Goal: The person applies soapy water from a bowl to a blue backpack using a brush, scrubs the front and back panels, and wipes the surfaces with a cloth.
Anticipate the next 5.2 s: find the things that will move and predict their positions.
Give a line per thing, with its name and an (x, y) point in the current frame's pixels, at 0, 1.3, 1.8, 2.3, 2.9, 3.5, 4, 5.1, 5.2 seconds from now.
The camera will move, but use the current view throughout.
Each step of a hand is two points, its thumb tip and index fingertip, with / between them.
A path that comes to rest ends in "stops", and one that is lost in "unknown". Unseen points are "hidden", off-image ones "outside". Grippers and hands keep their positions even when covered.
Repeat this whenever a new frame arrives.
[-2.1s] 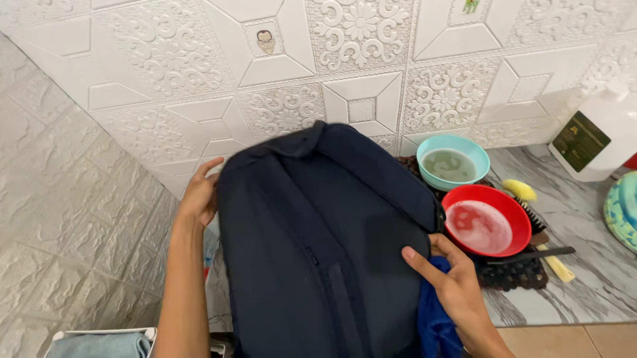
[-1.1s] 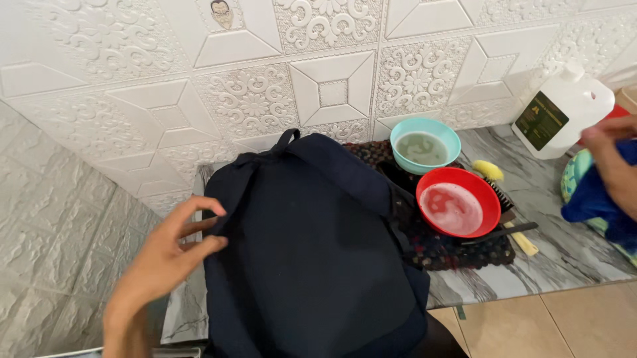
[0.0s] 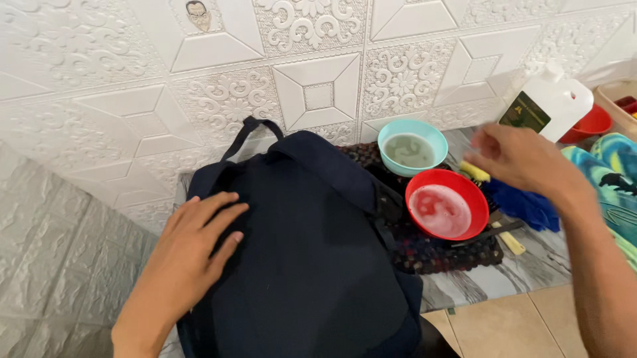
yellow long-handled brush: (494, 209) (483, 110) (452, 141) (477, 172) (362, 247) (323, 232) (340, 267) (470, 180) (470, 180)
left hand: (237, 241)/(246, 210) (283, 212)/(308, 180) (255, 239)/(268, 209) (239, 238)/(222, 208) (265, 192)/(265, 153) (253, 193)/(256, 182) stops
right hand: (466, 159)/(476, 159) (473, 116)/(466, 99) (433, 151)/(431, 129) (473, 187)/(457, 172) (369, 249)/(336, 238) (304, 243)/(296, 245) (334, 278)/(304, 273) (487, 194)/(486, 188) (483, 202)/(488, 192)

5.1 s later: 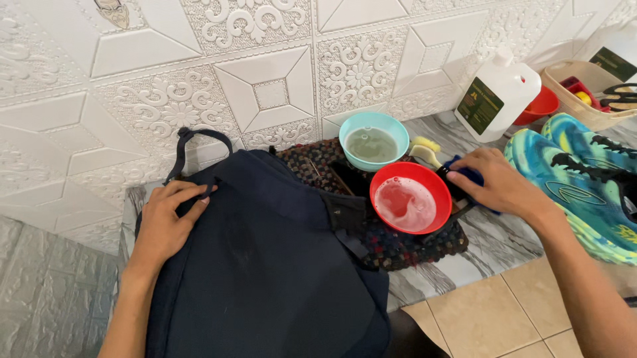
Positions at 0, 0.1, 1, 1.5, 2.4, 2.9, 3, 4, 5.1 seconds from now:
navy blue backpack: (264, 264) (263, 264) (256, 271) (258, 273) (254, 288) (239, 293) (239, 291) (242, 289) (251, 285)
wooden brush with black bristles: (453, 187) (453, 187) (453, 174) (409, 175) (243, 308) (252, 256) (254, 254) (252, 257) outside
left hand: (207, 205)/(213, 193) (206, 206)/(212, 194) (175, 302)/(141, 250) (172, 302)/(136, 266) (149, 282)/(127, 262) (209, 322)/(225, 303) (210, 322)/(225, 307) (210, 324)/(219, 307) (173, 315)/(132, 265)
right hand: (453, 183)/(452, 177) (450, 192)/(454, 181) (457, 198)/(457, 169) (414, 197)/(407, 161) (282, 316)/(251, 271) (271, 275)/(259, 235) (273, 275)/(262, 236) (272, 278)/(259, 239) (251, 351)/(241, 334)

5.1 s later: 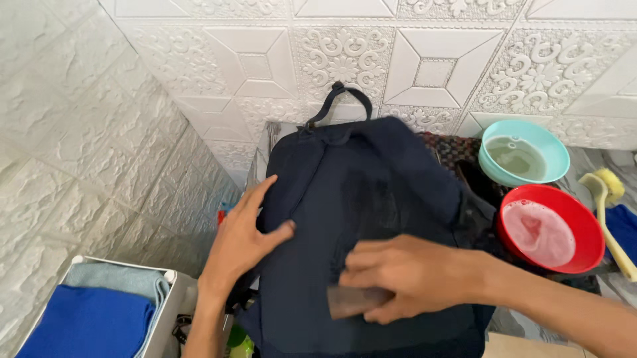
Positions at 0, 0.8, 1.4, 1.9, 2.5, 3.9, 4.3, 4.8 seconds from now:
navy blue backpack: (363, 241) (364, 238) (366, 232) (361, 238) (363, 237) (357, 226) (355, 230) (361, 230)
wooden brush with black bristles: (360, 298) (519, 79) (562, 140) (572, 204) (337, 152) (528, 144) (556, 208) (369, 228)
left hand: (295, 235)/(276, 182) (242, 154)/(264, 120) (263, 172)/(269, 153) (251, 159)/(265, 163) (269, 151)/(268, 152) (274, 135)/(281, 132) (271, 130)/(276, 126) (274, 129)/(275, 125)
right hand: (357, 293)/(345, 276) (499, 112)/(511, 64) (551, 155)/(565, 131) (560, 225)/(569, 193) (337, 183)/(337, 160) (519, 156)/(526, 148) (549, 227)/(547, 198) (370, 241)/(366, 209)

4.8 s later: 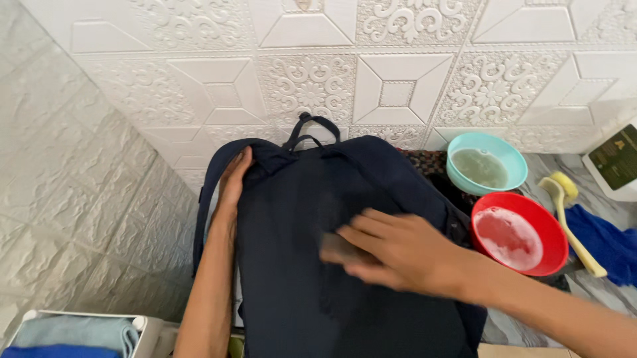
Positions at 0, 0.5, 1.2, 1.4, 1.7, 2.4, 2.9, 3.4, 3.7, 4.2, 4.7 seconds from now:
wooden brush with black bristles: (350, 251) (276, 191) (253, 233) (324, 201) (470, 137) (537, 154) (535, 198) outside (285, 357) (272, 281) (445, 180)
left hand: (249, 155)/(250, 151) (255, 149)/(256, 146) (251, 150)/(247, 168) (250, 150)/(245, 161) (251, 150)/(243, 169) (250, 150)/(245, 164) (252, 152)/(239, 169) (253, 147)/(255, 153) (252, 151)/(247, 166) stops
right hand: (352, 264)/(346, 232) (277, 214)/(274, 193) (265, 244)/(263, 232) outside (460, 173)/(461, 131) (523, 173)/(536, 145) (523, 225)/(535, 193) (328, 345)/(325, 335) (294, 339)/(282, 336) (286, 310)/(278, 290) (438, 212)/(429, 169)

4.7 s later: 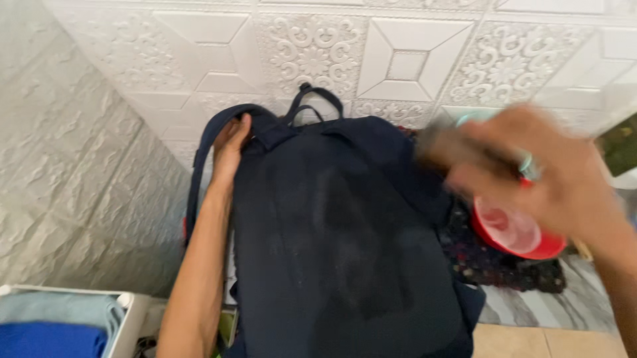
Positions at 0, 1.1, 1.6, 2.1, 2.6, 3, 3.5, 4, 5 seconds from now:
navy blue backpack: (343, 241) (340, 236) (344, 238) (351, 239) (350, 243) (351, 238) (351, 238) (345, 238) (351, 226)
wooden brush with black bristles: (466, 154) (520, 210) (339, 324) (275, 187) (260, 226) (245, 262) (247, 197) (450, 110) (555, 193)
left hand: (249, 121)/(241, 139) (247, 122)/(241, 139) (249, 121)/(244, 141) (250, 115)/(252, 126) (251, 119)/(254, 123) (248, 123)/(244, 141) (250, 123)/(251, 136) (247, 123)/(246, 139) (376, 129)/(355, 120)
right hand: (455, 189)/(449, 142) (517, 227)/(523, 196) (356, 326)/(337, 294) (270, 234)/(270, 208) (258, 334)/(267, 335) (250, 276)/(240, 284) (256, 211)/(248, 203) (432, 145)/(438, 100) (542, 212)/(548, 179)

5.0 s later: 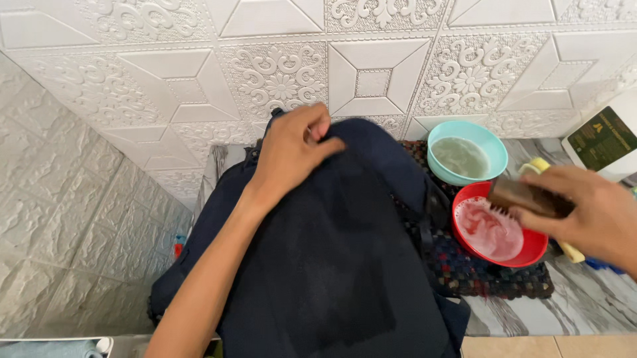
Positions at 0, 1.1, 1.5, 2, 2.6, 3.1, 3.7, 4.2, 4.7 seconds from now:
navy blue backpack: (323, 254) (326, 252) (326, 252) (331, 253) (325, 259) (324, 256) (327, 262) (319, 266) (318, 270)
wooden brush with black bristles: (530, 200) (298, 211) (314, 149) (295, 210) (441, 142) (482, 137) (502, 200) (400, 349) (378, 193)
left hand: (341, 153)/(317, 147) (306, 150)/(312, 119) (301, 143)/(307, 116) (296, 137)/(309, 119) (304, 159)/(310, 127) (247, 183)/(244, 166) (252, 217)/(224, 184) (263, 216)/(229, 180) (257, 212)/(229, 177)
right hand: (518, 219)/(522, 186) (308, 216)/(303, 190) (309, 182)/(306, 159) (301, 230)/(297, 205) (431, 171)/(426, 137) (473, 149)/(483, 129) (494, 232)/(493, 193) (404, 332)/(377, 309) (374, 228)/(365, 202)

